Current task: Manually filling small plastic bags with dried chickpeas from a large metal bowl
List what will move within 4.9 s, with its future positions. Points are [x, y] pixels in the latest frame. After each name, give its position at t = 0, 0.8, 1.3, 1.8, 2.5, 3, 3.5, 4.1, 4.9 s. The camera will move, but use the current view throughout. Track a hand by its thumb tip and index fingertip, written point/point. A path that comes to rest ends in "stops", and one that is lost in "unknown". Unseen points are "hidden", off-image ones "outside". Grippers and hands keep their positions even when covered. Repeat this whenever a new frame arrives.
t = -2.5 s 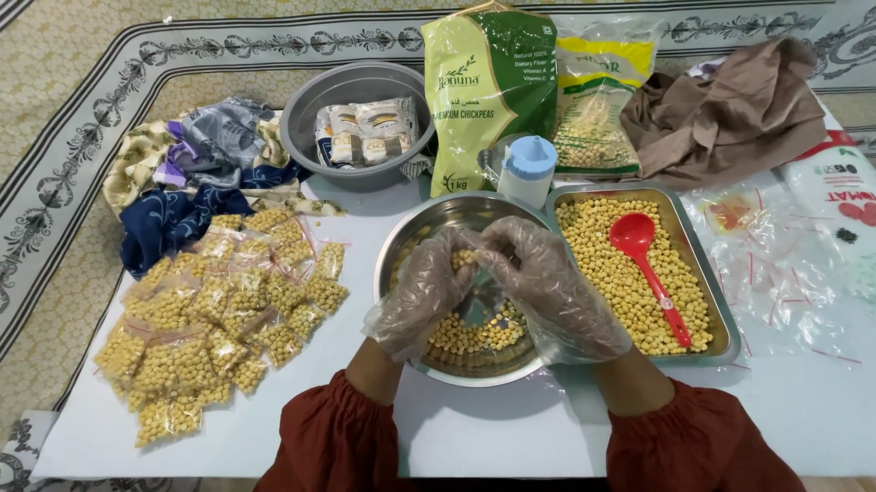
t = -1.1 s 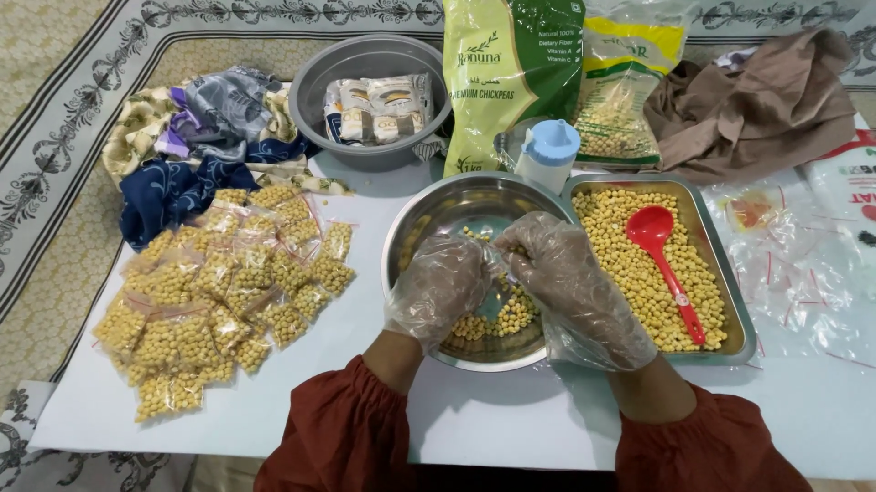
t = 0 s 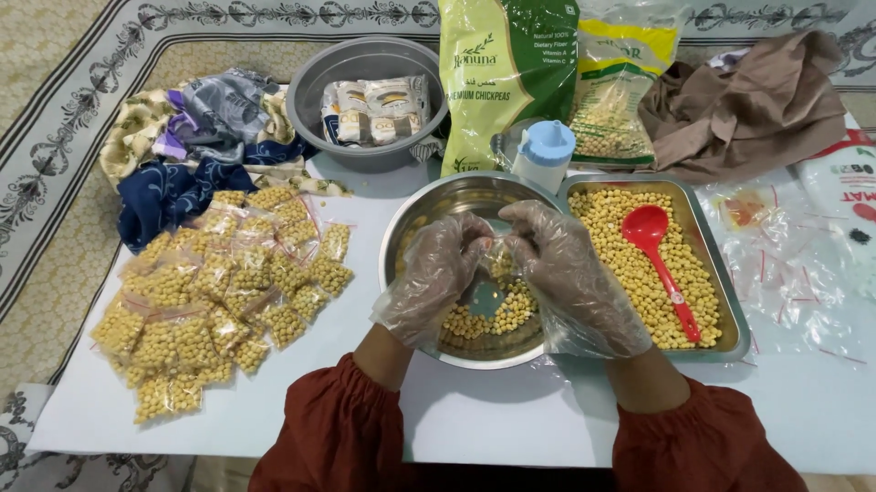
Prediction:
left hand: [493, 244]/[499, 234] [514, 256]/[495, 247] [496, 227]/[504, 228] [493, 224]/[498, 226] [492, 226]/[501, 228] [490, 223]/[497, 227] [483, 218]/[490, 225] stops
right hand: [509, 236]/[496, 216] [500, 220]/[498, 221] [495, 223]/[491, 228] [490, 227]/[486, 232] [493, 226]/[489, 227] [494, 226]/[490, 226] [493, 229]/[488, 227] [501, 226]/[494, 224] [500, 225]/[493, 222]

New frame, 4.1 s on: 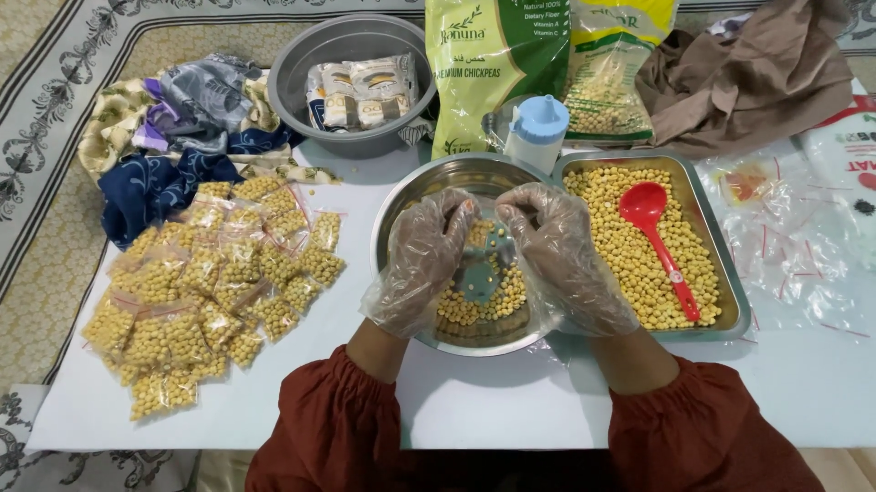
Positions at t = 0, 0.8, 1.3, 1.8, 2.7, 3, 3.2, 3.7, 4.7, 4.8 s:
left hand: [468, 196]/[475, 204] [471, 198]/[477, 207] [471, 197]/[477, 207] [473, 201]/[483, 211] [510, 234]/[489, 233] [498, 230]/[490, 218] [497, 219]/[492, 211] [482, 203]/[493, 208] stops

